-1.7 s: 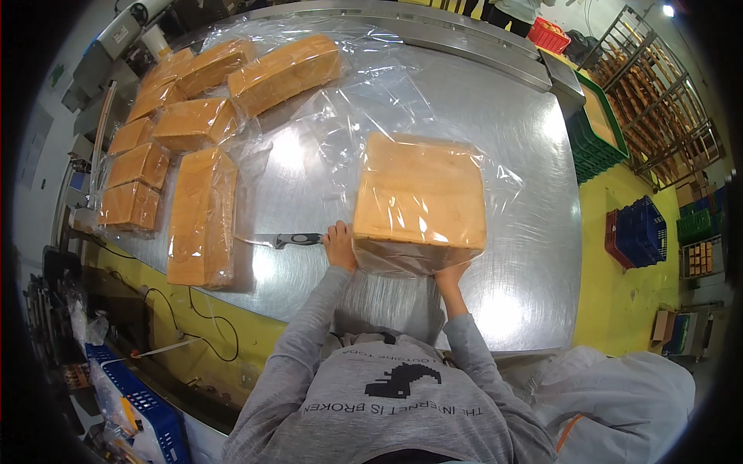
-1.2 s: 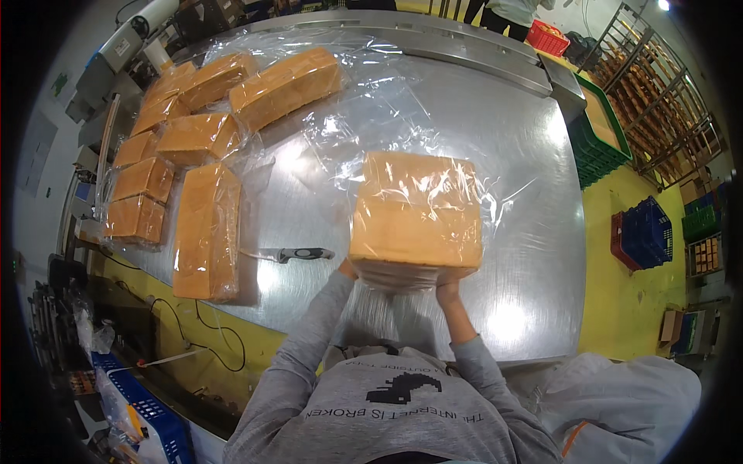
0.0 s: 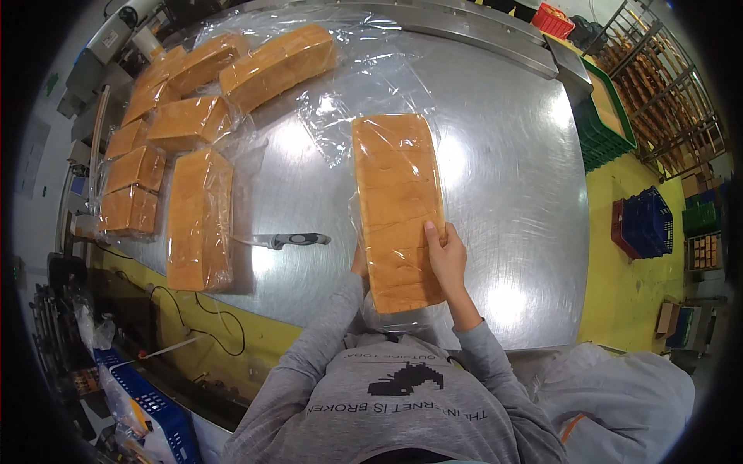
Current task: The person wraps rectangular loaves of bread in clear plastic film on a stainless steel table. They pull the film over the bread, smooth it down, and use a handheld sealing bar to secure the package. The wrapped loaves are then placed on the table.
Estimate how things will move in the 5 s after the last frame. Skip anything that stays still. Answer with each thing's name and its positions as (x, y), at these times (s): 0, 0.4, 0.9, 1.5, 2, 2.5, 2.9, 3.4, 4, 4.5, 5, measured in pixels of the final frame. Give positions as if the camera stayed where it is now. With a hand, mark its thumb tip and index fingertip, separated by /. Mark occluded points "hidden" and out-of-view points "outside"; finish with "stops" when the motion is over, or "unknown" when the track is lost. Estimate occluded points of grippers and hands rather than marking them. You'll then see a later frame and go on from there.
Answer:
bread loaf in clear plastic: (398, 211) (393, 262) (395, 258) (397, 254) (396, 257) (402, 258) (406, 254) (402, 259) (398, 260) (375, 238) (362, 251)
left hand: (374, 231)/(390, 234) (365, 296)/(369, 293) (329, 220)/(330, 210) (362, 196)/(361, 187) (349, 180)/(362, 190) (361, 182)/(366, 195) (365, 333)/(356, 314) (345, 317)/(353, 319) (323, 315)/(321, 314) (248, 311)/(254, 312) (301, 314)/(299, 305)
right hand: (429, 225)/(434, 233) (415, 312)/(428, 293) (464, 228)/(462, 220) (430, 195)/(429, 186) (448, 189)/(430, 199) (452, 184)/(425, 189) (461, 156)/(435, 165) (445, 162)/(419, 172) (470, 166)/(447, 170) (462, 183)/(446, 191) (442, 184)/(428, 192)

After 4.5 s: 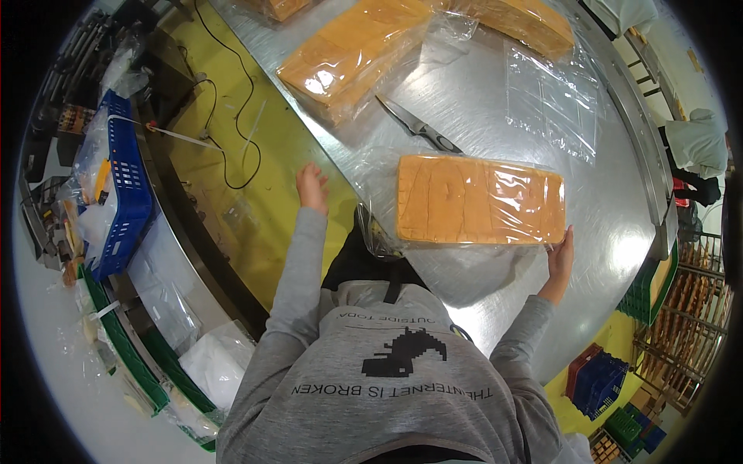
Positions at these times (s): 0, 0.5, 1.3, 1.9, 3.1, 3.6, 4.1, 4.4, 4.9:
bread loaf in clear plastic: (479, 201) (484, 205) (450, 191) (444, 206) (453, 184) (230, 20) (234, 18) (232, 13) (234, 22)
left hand: (326, 160)/(324, 164) (398, 207)/(397, 197) (333, 150)/(332, 154) (341, 165)/(348, 180) (362, 113)/(375, 123) (183, 36)/(194, 30) (213, 23)/(221, 25) (218, 15)/(224, 17) (219, 17)/(224, 19)
right hand: (572, 229)/(556, 221) (561, 215)/(544, 209) (518, 247)/(512, 239) (516, 260)/(514, 253) (495, 232)/(498, 218) (319, 6)/(318, 2) (284, 24)/(282, 27) (280, 29)/(293, 37) (367, 38)/(382, 38)

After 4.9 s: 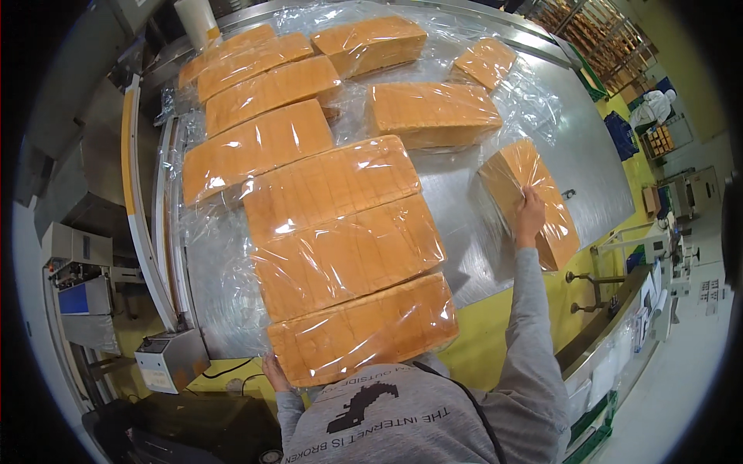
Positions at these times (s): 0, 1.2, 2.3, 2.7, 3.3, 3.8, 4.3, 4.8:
bread loaf in clear plastic: (362, 331) (369, 333) (369, 333) (369, 333) (369, 333) (364, 323) (326, 328) (302, 254)
bread loaf in clear plastic: (348, 258) (348, 258) (348, 258) (348, 258) (348, 258) (341, 254) (290, 259) (271, 185)
bread loaf in clear plastic: (331, 188) (331, 188) (331, 188) (331, 188) (331, 188) (320, 182) (264, 185) (244, 127)
bread loaf in clear plastic: (257, 148) (257, 148) (320, 125) (428, 112) stops
bread loaf in clear plastic: (273, 94) (273, 94) (273, 94) (273, 94) (346, 79) (357, 67) stops
bread loaf in clear plastic: (531, 203) (510, 217) stops
left hand: (269, 353)/(274, 348) (246, 355)/(251, 341) (283, 142)/(269, 135) (282, 98)/(270, 98) (291, 97)/(294, 104) (253, 251)/(252, 228) (196, 268)/(203, 247) (191, 188)/(196, 176)
right hand: (522, 197)/(529, 187) (517, 211)/(516, 206) (357, 117)/(355, 101) (448, 106)/(447, 98) (455, 104)/(455, 94) (434, 208)/(420, 199) (360, 199)/(358, 186) (336, 124)/(320, 128)

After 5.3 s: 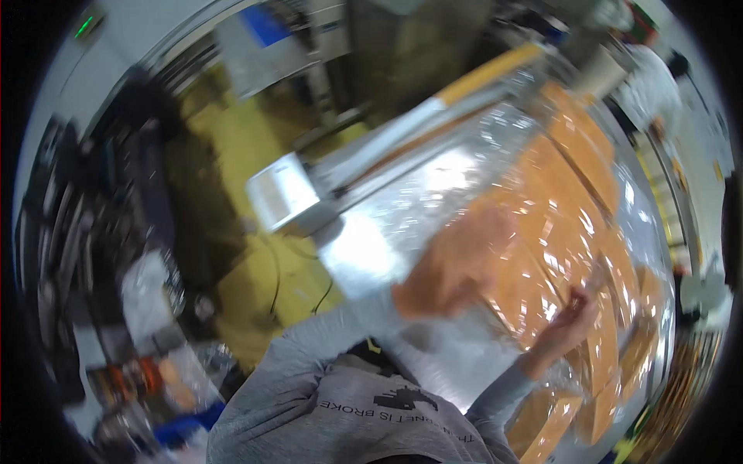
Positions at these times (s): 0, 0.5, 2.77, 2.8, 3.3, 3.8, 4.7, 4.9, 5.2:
bread loaf in clear plastic: (541, 253) (541, 253) (541, 253) (541, 253) (541, 253) (529, 188) (525, 173) stops
yellow and grey heat sealer arm: (435, 107) (435, 107) (522, 68) (526, 67) (522, 141) stops
left hand: (489, 272)/(506, 232) (229, 318)/(228, 301) (466, 65)/(494, 74) (463, 65)/(493, 74) (463, 142)/(483, 153) (470, 141)/(501, 153) (474, 113)/(474, 109) (468, 111)/(464, 102) (459, 109)/(468, 104)
right hand: (583, 300)/(567, 289) (210, 343)/(197, 319) (418, 146)/(424, 164) (429, 151)/(435, 170) (441, 198)/(444, 207) (405, 157)/(390, 150) (395, 146)/(386, 142) (383, 149)/(376, 144) (379, 144)/(373, 141)

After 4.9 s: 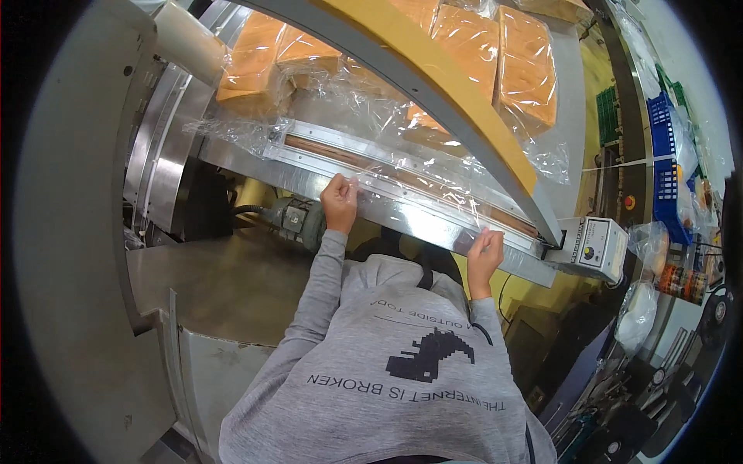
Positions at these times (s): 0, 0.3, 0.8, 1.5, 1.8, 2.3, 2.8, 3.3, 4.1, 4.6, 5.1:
bread loaf in clear plastic: (462, 67) (458, 73) (448, 74) (453, 67) (455, 67) (456, 74) (450, 63) (444, 79) (436, 76) (402, 59) (426, 50)
yellow and grey heat sealer arm: (435, 75) (435, 75) (435, 75) (435, 75) (435, 75) (435, 75) (354, 67) (407, 190) (406, 191) (370, 76) (370, 72)
left hand: (354, 180)/(345, 192) (362, 191)/(347, 185) (341, 203)/(340, 197) (271, 129)/(271, 113) (260, 139)/(270, 122) (257, 180)/(264, 178) (409, 214)/(412, 212) (404, 221)/(404, 216) (410, 222)/(408, 219) (384, 186)/(353, 172) (433, 156)/(423, 129)
right hand: (482, 233)/(484, 242) (473, 242)/(476, 250) (477, 243)/(479, 252) (466, 250)/(469, 254) (468, 249)/(470, 254) (466, 265)/(478, 261) (291, 111)/(325, 39) (287, 151)/(301, 137) (296, 153)/(307, 138) (273, 67)/(294, 54) (261, 64)/(292, 37)

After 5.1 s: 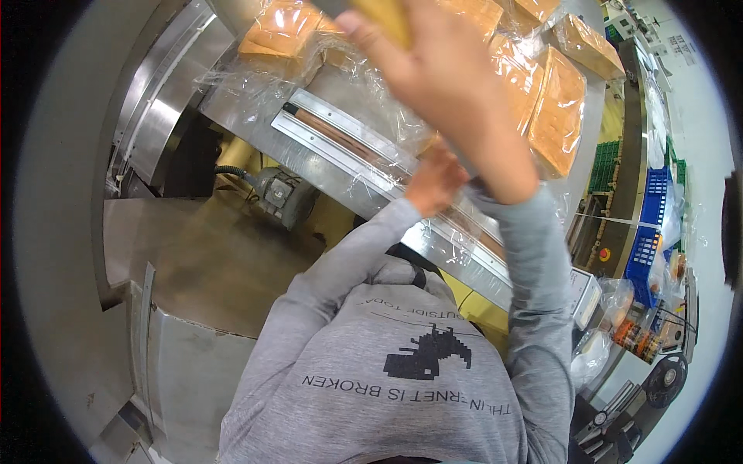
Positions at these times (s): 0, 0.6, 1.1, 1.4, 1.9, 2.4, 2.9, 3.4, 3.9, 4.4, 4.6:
bread loaf in clear plastic: (513, 90) (488, 95) (488, 96) (485, 104) (480, 107) (479, 106) (492, 106) (491, 144) (492, 117) (492, 123) (487, 113)
yellow and grey heat sealer arm: (424, 75) (396, 121) (404, 109) (388, 113) (416, 178) (414, 190) (390, 121) (483, 148) (413, 194) (407, 204) (411, 192)
left hand: (457, 178)/(454, 147) (371, 205)/(375, 203) (416, 222)/(416, 225) (413, 225)/(414, 228) (410, 229)/(411, 230) (407, 228)/(408, 226) (371, 194)/(346, 185) (458, 195)/(461, 169) (359, 208)/(361, 203) (366, 223)/(365, 216) (369, 217)/(368, 209)
right hand: (348, 32)/(387, 15) (321, 73)/(353, 60) (327, 51)/(359, 42) (312, 69)/(342, 57) (314, 124)/(332, 115) (314, 127)/(330, 119) (316, 77)/(343, 56) (394, 23)/(420, 6) (295, 118)/(312, 100) (306, 139)/(319, 126) (304, 131)/(318, 117)

